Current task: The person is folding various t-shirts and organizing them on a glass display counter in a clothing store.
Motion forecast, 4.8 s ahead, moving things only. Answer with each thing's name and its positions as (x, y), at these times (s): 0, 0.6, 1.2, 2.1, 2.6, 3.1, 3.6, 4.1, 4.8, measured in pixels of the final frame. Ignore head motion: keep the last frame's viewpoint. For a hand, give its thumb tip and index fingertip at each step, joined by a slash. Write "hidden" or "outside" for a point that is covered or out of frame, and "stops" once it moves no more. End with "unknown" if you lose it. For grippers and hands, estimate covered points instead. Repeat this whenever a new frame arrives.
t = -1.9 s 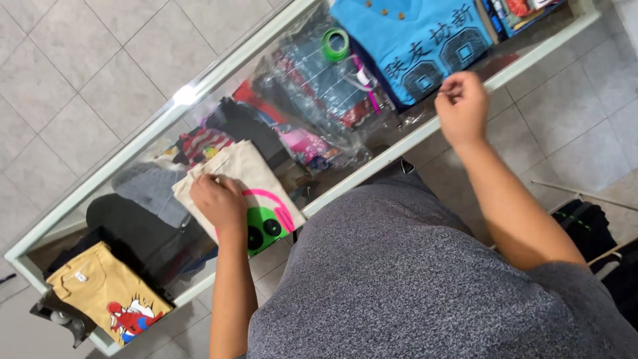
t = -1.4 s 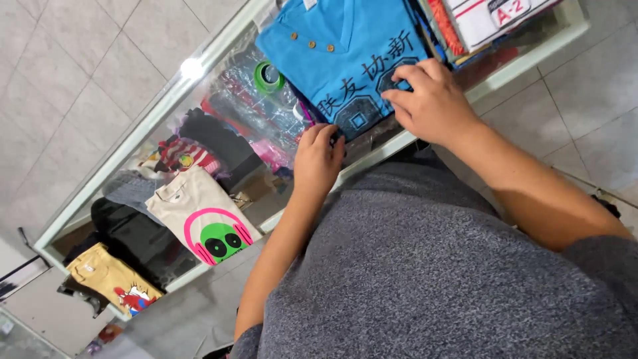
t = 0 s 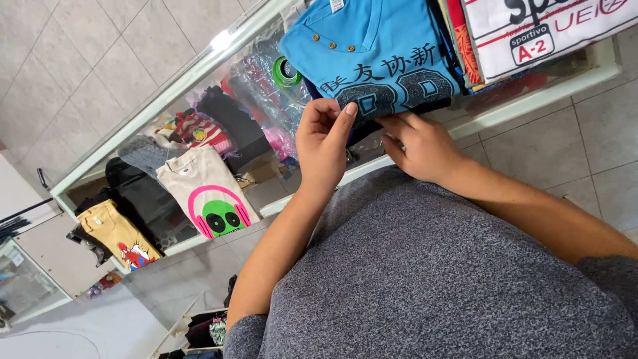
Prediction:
cream t-shirt with green alien and pink headphones print: (205, 191) (205, 191) (205, 191) (205, 191) (205, 191) (205, 191) (197, 198) (212, 192) (138, 224)
bright blue t-shirt with black print: (371, 52) (374, 49) (374, 51) (372, 41) (357, 25) (269, 21) (325, 156) (237, 235) (184, 202)
left hand: (353, 107)/(341, 112) (340, 96)/(329, 102) (335, 28)/(319, 2) (384, 60)/(365, 32) (345, 97)/(342, 78) (299, 138)/(294, 100) (213, 197)/(189, 191) (187, 209)/(181, 208) (163, 244)/(146, 235)
right hand: (380, 135)/(374, 119) (411, 78)/(387, 91) (403, 64)/(371, 75) (439, 44)/(390, 45) (420, 43)/(378, 45) (395, 59)/(363, 71) (268, 127)/(264, 121) (169, 225)/(172, 200) (194, 230)/(179, 212)

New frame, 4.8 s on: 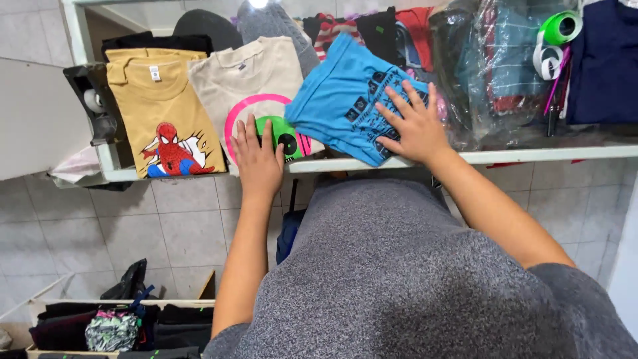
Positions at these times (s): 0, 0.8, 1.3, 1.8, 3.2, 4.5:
bright blue t-shirt with black print: (357, 102) (385, 97) (384, 104) (422, 115) (425, 97) (309, 116)
left hand: (282, 145)/(269, 122) (350, 132)/(350, 110) (397, 166)/(409, 153) (352, 123)/(345, 116) (370, 133)/(373, 115) (209, 107)/(206, 109)
right hand: (375, 137)/(375, 105) (397, 122)/(402, 110) (414, 109)/(409, 100) (527, 136)/(526, 130) (402, 141)/(403, 108) (268, 86)/(289, 64)

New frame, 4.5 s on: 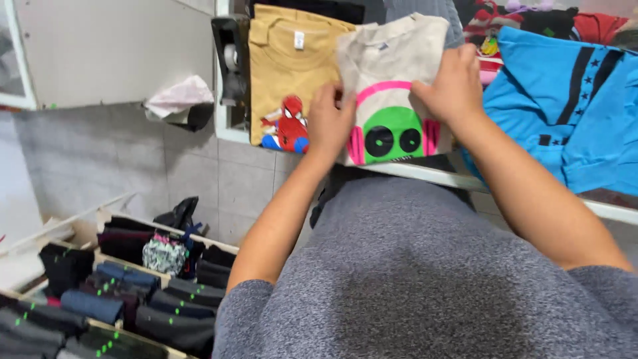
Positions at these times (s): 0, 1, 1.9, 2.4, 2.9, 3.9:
cream t-shirt with green alien and pink headphones print: (394, 92) (297, 80) (296, 85) (310, 79) (305, 80) (311, 80)
bright blue t-shirt with black print: (563, 108) (563, 108) (563, 108) (563, 108) (563, 108) (528, 144)
left hand: (352, 96)/(346, 96) (245, 105)/(235, 59) (246, 131)/(257, 113) (256, 119)/(265, 109) (292, 144)/(290, 113) (384, 151)/(383, 135)
right hand: (414, 82)/(446, 62) (338, 86)/(342, 70) (335, 95)/(343, 83) (352, 87)/(357, 70) (298, 120)/(296, 86) (516, 173)/(537, 167)

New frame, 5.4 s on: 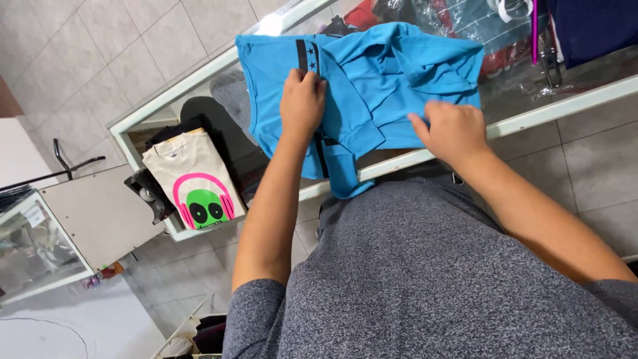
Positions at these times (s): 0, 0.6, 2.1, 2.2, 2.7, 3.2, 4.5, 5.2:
bright blue t-shirt with black print: (359, 95) (355, 103) (330, 106) (324, 102) (312, 116) (323, 121) (320, 97) (326, 127)
left hand: (325, 85)/(316, 85) (299, 107)/(282, 109) (294, 171)/(269, 152) (291, 167)/(270, 151) (264, 134)/(246, 130) (265, 56)/(256, 49) (317, 134)/(293, 108) (330, 202)/(328, 185)
right hand: (412, 119)/(434, 121) (437, 88)/(455, 88) unknown

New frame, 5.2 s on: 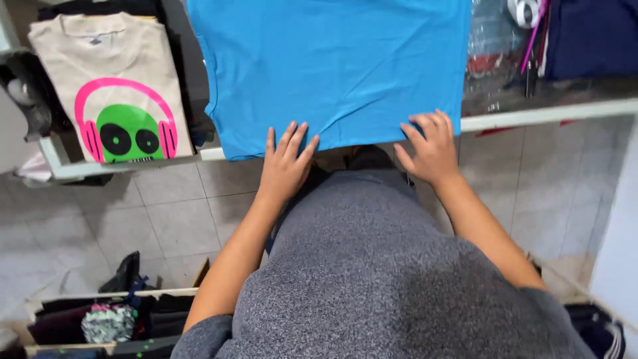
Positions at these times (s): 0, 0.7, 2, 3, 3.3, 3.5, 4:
bright blue t-shirt with black print: (334, 65) (370, 62) (364, 40) (356, 44) (353, 37) (354, 40) (363, 40)
left hand: (310, 156)/(318, 134) (389, 97)/(384, 60) (389, 24)/outside (382, 26)/outside (383, 23)/outside (383, 24)/outside (295, 108)/(266, 84)
right hand: (398, 139)/(401, 123) (460, 143)/(454, 144) (405, 45)/outside outside outside (401, 42)/outside (423, 94)/(445, 45)

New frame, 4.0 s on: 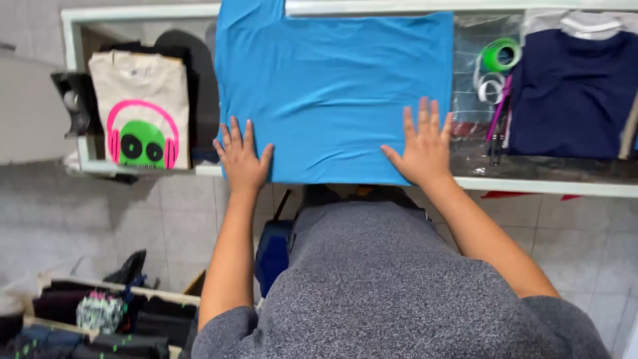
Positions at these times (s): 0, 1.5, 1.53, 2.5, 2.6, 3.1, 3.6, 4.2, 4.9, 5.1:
bright blue t-shirt with black print: (334, 100) (333, 124) (335, 123) (336, 129) (334, 129) (335, 126) (330, 99) (329, 95) (307, 94) (294, 91)
left hand: (274, 145)/(252, 123) (254, 207)/(249, 204) (254, 208)/(250, 203) (259, 227)/(258, 216) (253, 227)/(253, 216) (231, 196)/(229, 181) (225, 139)/(224, 132) (232, 108)/(236, 101) (240, 126)/(243, 113) (231, 138)/(238, 111)
right hand: (382, 151)/(403, 113) (373, 192)/(375, 183) (371, 191)/(373, 186) (410, 191)/(413, 195) (410, 191)/(412, 194) (428, 176)/(422, 171) (432, 146)/(422, 141) (420, 127)/(434, 118) (249, 169)/(269, 157) (248, 166)/(254, 155)

